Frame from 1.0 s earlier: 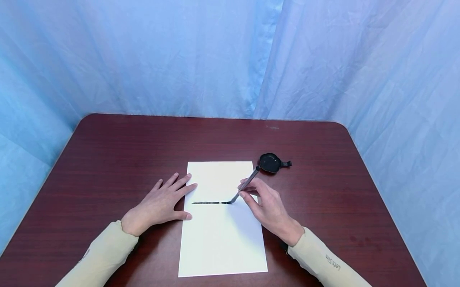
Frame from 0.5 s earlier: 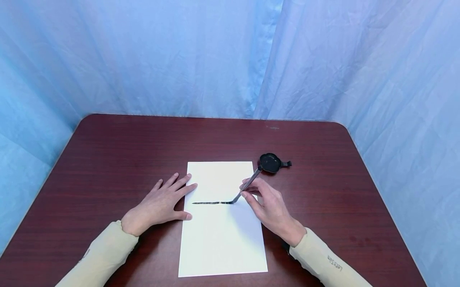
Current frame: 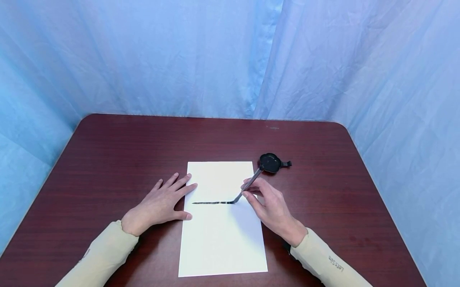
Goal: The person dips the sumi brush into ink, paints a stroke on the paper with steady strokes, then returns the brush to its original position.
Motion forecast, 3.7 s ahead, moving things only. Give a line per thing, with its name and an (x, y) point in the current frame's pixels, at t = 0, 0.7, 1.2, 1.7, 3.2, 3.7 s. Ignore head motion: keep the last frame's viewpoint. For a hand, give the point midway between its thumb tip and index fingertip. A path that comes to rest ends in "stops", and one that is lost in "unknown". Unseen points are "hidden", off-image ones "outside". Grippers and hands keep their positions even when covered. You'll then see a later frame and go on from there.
right hand: (248, 189) (250, 189) (251, 190) (252, 189) (257, 190) unknown

